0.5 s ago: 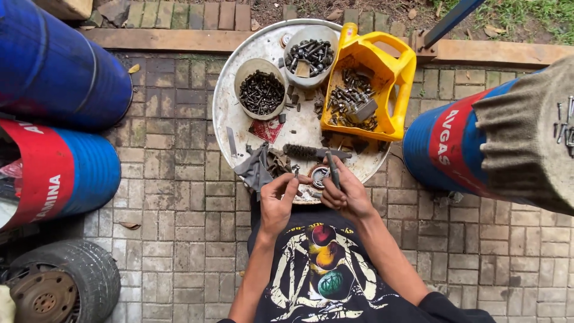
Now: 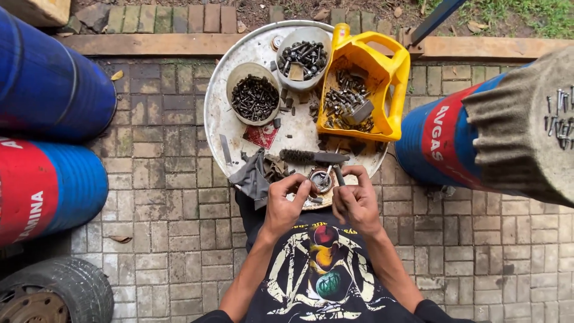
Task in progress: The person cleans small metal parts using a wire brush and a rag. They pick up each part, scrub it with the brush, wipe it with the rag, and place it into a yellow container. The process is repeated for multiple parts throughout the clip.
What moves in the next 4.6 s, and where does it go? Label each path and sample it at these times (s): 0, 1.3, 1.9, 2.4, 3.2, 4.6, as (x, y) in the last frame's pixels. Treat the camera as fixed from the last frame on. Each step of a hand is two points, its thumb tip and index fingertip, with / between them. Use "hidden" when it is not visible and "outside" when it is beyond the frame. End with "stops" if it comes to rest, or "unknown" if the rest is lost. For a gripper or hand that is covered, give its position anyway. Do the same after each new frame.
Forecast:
small metal bolt: (311, 182) (333, 165) (328, 162) (327, 160) (324, 158) (322, 151)
thin dark hand tool: (340, 179) (353, 178) (348, 179) (351, 175) (347, 170) (341, 171)
left hand: (310, 178)/(315, 191) (332, 171)/(334, 186) (325, 166)/(326, 182) (324, 168)/(326, 181) (321, 166)/(324, 179) (322, 158)/(326, 174)
right hand: (343, 189)/(342, 176) (345, 175)/(337, 162) (336, 178)/(332, 169) (342, 174)/(334, 166) (340, 171)/(334, 162) (328, 170)/(324, 160)

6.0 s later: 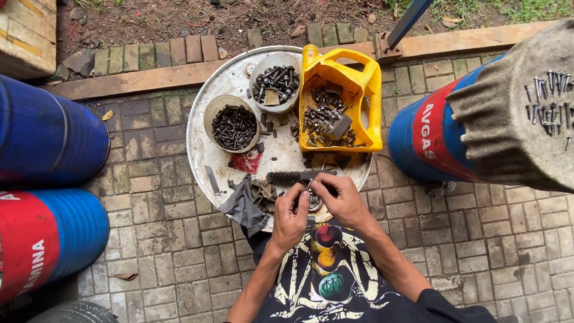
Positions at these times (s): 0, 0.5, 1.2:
right hand: (309, 184)/(312, 196) (311, 185)/(316, 200) (317, 183)/(319, 186)

